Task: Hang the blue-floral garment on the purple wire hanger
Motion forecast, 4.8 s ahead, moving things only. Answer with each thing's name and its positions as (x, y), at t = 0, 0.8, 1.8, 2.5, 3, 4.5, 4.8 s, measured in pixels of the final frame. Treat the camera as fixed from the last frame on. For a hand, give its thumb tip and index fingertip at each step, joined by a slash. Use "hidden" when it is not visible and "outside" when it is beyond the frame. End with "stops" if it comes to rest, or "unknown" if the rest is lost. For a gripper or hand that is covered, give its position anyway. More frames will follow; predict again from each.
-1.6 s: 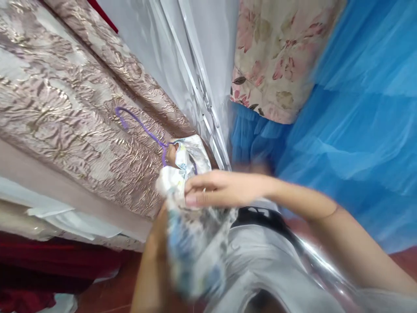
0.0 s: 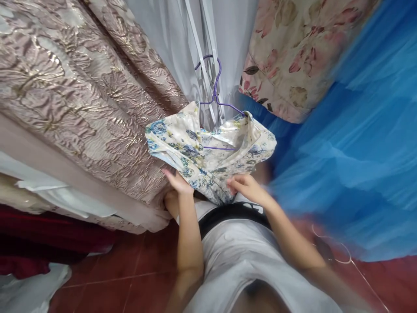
blue-floral garment: (208, 158) (220, 154) (226, 147) (222, 148) (223, 154) (251, 147) (259, 157)
right hand: (225, 181)/(228, 190) (223, 178)/(224, 180) (228, 188)/(231, 193) (220, 112)/(225, 122) (222, 119)/(229, 129) (247, 156)/(243, 155) (270, 139)/(269, 130)

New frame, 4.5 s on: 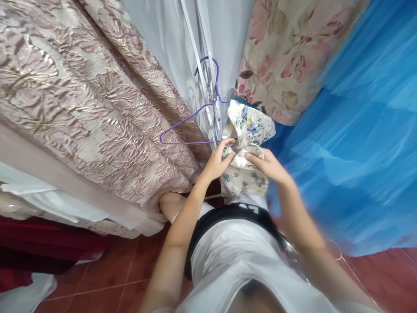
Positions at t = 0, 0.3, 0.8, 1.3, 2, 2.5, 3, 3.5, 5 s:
blue-floral garment: (246, 148) (254, 158) (253, 180) (254, 183) (222, 173) (221, 172) (219, 174) (207, 167) (227, 158)
left hand: (233, 152)/(234, 141) (222, 147)/(223, 141) (239, 187)/(241, 187) (236, 187)/(232, 185) (183, 176)/(183, 179) (171, 165)/(178, 165) (170, 164)/(170, 168) (152, 150)/(159, 148) (190, 128)/(191, 124)
right hand: (243, 157)/(239, 156) (265, 141)/(263, 132) (244, 164)/(244, 171) (248, 163)/(245, 169) (239, 130)/(234, 134) (240, 132)/(235, 134) (242, 136)/(237, 139) (238, 138)/(234, 142) unknown

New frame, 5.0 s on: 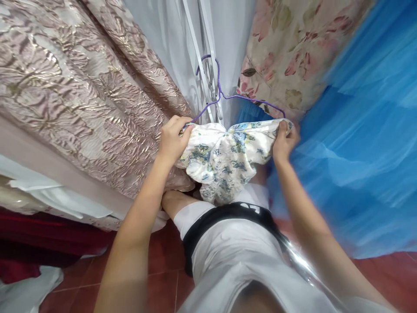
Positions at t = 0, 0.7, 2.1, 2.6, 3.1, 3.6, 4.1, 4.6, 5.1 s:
blue-floral garment: (228, 156) (228, 159) (171, 171) (209, 166) (215, 166) (204, 158) (215, 151) (211, 149) (210, 150)
purple wire hanger: (222, 103) (222, 103) hidden hidden (196, 107) stops
left hand: (191, 126)/(193, 123) (181, 122)/(184, 122) unknown

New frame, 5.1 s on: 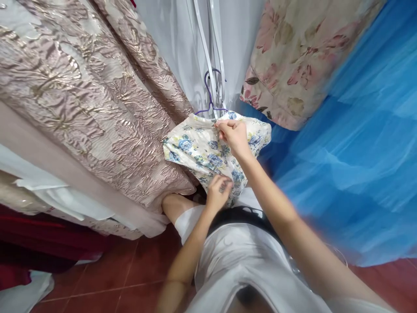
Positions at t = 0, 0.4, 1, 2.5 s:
blue-floral garment: (215, 153) (215, 159) (227, 153) (226, 166)
left hand: (230, 183)/(230, 183) (214, 120)/(213, 125) (162, 139)/(166, 147) (175, 166)/(176, 165)
right hand: (214, 120)/(218, 131) (214, 125)/(218, 135) (222, 177)/(225, 180) (234, 125)/(237, 128)

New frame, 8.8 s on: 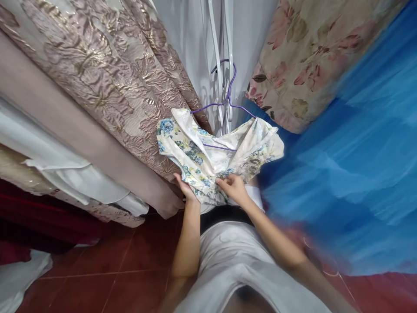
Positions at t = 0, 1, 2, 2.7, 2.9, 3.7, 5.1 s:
blue-floral garment: (217, 159) (222, 153) (228, 151) (225, 147) (226, 151) (227, 147) (249, 191)
left hand: (178, 170)/(195, 160) (230, 187)/(230, 189) (216, 149)/(217, 139) (211, 99)/(208, 107) (217, 112)/(214, 120) (186, 87)/(186, 97) (255, 187)/(256, 190)
right hand: (215, 179)/(224, 189) (231, 180)/(233, 189) (232, 119)/(231, 128) (220, 140)/(221, 148) (221, 127)/(224, 133) (222, 151)/(225, 156) (219, 204)/(222, 206)

